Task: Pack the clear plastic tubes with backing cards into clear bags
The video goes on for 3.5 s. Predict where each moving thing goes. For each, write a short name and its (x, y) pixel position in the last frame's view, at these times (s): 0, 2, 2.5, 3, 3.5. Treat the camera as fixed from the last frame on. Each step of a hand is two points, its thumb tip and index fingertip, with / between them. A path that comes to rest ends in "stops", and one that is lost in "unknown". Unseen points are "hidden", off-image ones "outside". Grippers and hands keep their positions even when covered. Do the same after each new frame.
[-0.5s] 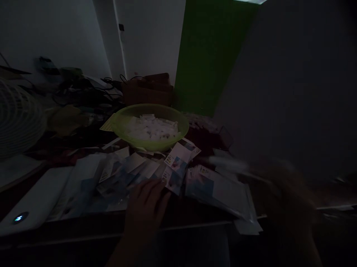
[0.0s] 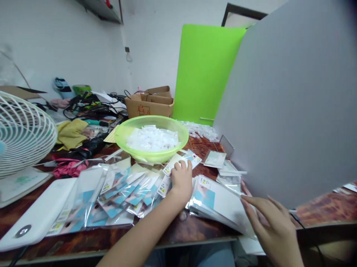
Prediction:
clear bag with backing card: (175, 165) (144, 206) (172, 217) (181, 216) (191, 226)
bunch of clear plastic tubes: hidden (164, 190) (173, 208) (179, 221) (186, 225)
left hand: (188, 173)/(188, 162) (135, 215)/(135, 198) (149, 222)/(163, 208) (163, 225)/(177, 211) (171, 235)/(183, 221)
right hand: (243, 205)/(242, 200) (171, 199)/(164, 185) unknown

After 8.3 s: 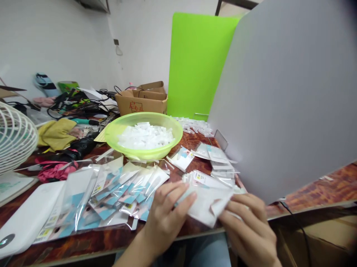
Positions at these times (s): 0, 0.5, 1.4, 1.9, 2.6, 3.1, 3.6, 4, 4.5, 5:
clear bag with backing card: (205, 202) (228, 157) hidden hidden hidden hidden hidden hidden hidden hidden
clear bag with backing card: (181, 159) (186, 159) hidden hidden (149, 185) (171, 185) (172, 188) (177, 193) (180, 206) (181, 212)
bunch of clear plastic tubes: hidden hidden hidden hidden (172, 175) (189, 174) (208, 182) (196, 189) (252, 200) (184, 211)
left hand: (185, 205)/(191, 192) (181, 163)/(181, 163) unknown
right hand: (226, 212)/(214, 211) (226, 178)/(228, 180) (152, 125)/(152, 130) unknown

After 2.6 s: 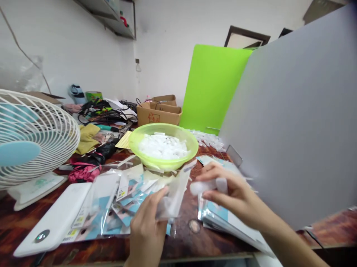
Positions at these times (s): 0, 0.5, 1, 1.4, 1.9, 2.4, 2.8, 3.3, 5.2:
clear bag with backing card: (174, 194) (197, 197) (198, 200) (202, 205) (205, 220) (210, 225) (209, 226) (251, 183) hidden
clear bag with backing card: hidden hidden hidden hidden (182, 191) (182, 191) (182, 191) (171, 189) (155, 208)
bunch of clear plastic tubes: (209, 186) (220, 187) (238, 197) (228, 203) (296, 217) (224, 223) (211, 225) hidden hidden
left hand: (166, 203)/(166, 191) (180, 204)/(192, 193) (177, 205)/(194, 195) (189, 213)/(197, 196) (195, 219)/(201, 208) (201, 224)/(205, 209) (194, 230)/(203, 212) (188, 202)/(185, 189) (156, 206)/(154, 199)
right hand: (203, 188)/(200, 182) (218, 194)/(225, 199) (232, 194)/(234, 201) (219, 208)/(225, 198) (338, 214)/(281, 211) (256, 253)/(232, 212) outside/(216, 224) (258, 193)/(252, 190) (165, 133)/(166, 130)

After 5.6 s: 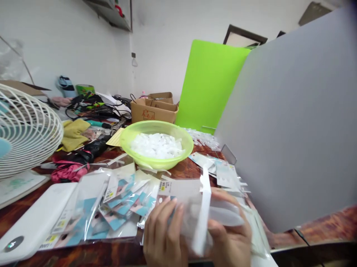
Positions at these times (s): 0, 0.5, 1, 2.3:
clear bag with backing card: (183, 208) (199, 226) (206, 230) (214, 246)
bunch of clear plastic tubes: (215, 215) (209, 219) (207, 225) (214, 240)
left hand: (178, 221)/(180, 206) (188, 238)/(199, 221) (193, 241)/(204, 229) (209, 258)/(214, 241)
right hand: (211, 223)/(210, 194) (228, 227)/(232, 214) (228, 237)/(222, 231) (230, 259)/(215, 255)

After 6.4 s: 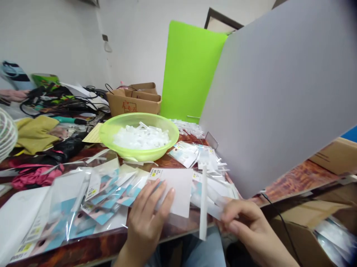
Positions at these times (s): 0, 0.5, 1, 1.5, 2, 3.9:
clear bag with backing card: (174, 193) (177, 203) (177, 211) (188, 215) (183, 157) (183, 157)
bunch of clear plastic tubes: (211, 200) (191, 206) (181, 209) (189, 215) hidden hidden
left hand: (161, 206)/(174, 194) (180, 217)/(187, 205) (174, 224)/(182, 210) (174, 223)/(183, 214) (128, 197)/(141, 183) unknown
right hand: (228, 224)/(226, 224) (208, 211)/(204, 216) (206, 242)/(190, 202) (196, 232)/(186, 223) (213, 183)/(212, 180) (139, 126)/(141, 124)

